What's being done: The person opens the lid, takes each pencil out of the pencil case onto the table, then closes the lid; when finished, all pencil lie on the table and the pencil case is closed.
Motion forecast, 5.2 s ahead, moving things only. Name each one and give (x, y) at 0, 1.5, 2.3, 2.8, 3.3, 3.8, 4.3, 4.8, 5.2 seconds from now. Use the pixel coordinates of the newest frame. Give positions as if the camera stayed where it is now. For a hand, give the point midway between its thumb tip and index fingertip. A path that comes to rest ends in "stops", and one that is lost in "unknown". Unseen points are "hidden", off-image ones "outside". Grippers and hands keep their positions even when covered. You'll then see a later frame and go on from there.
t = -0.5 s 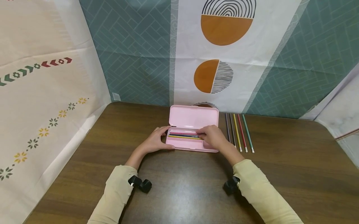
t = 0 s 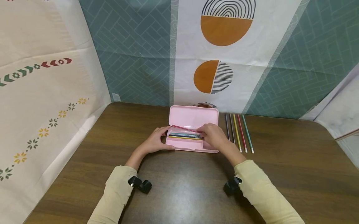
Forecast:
red pencil: (194, 130) (244, 124) (253, 133) stops
right hand: (198, 133) (244, 127) (252, 135) (252, 136) (250, 130) (217, 131) (199, 135) stops

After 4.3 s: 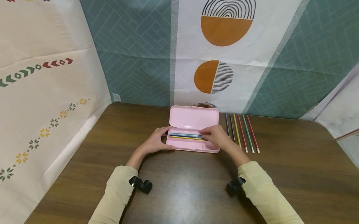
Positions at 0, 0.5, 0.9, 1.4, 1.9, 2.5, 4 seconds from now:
teal green pencil: (192, 135) (192, 135) (193, 131) (206, 119) (229, 116) (253, 124) (258, 135)
right hand: (199, 135) (197, 136) (199, 134) (210, 123) (231, 122) (253, 127) (255, 131)

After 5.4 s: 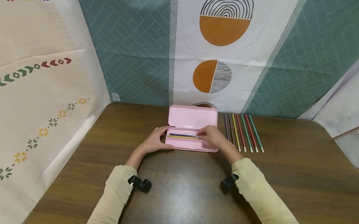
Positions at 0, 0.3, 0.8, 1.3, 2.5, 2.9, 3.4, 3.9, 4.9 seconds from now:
dark blue pencil: (191, 136) (192, 135) (194, 129) (208, 120) (257, 124) (263, 131) (264, 134) stops
right hand: (197, 137) (196, 137) (198, 133) (209, 124) (257, 126) (263, 134) (263, 136) (261, 131) (204, 135)

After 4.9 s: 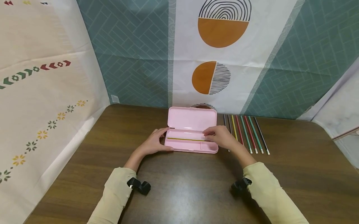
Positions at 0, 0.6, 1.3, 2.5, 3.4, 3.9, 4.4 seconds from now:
yellow pencil: (191, 140) (191, 137) (192, 134) (244, 118) (268, 134) stops
right hand: (203, 136) (198, 139) (199, 136) (248, 125) (271, 140) (270, 142) unknown

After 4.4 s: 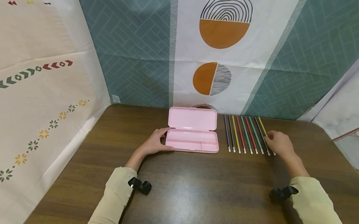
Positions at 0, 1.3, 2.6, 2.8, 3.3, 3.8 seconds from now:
red pencil: hidden hidden (190, 140) (191, 140) (192, 138) (197, 124)

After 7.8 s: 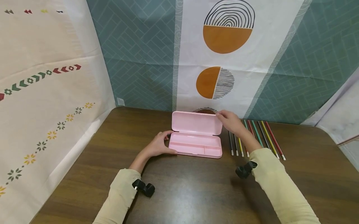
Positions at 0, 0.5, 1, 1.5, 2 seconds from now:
pink pencil case: (196, 134) (196, 143) stops
right hand: (215, 115) (215, 135) (200, 144) (194, 146) (193, 147)

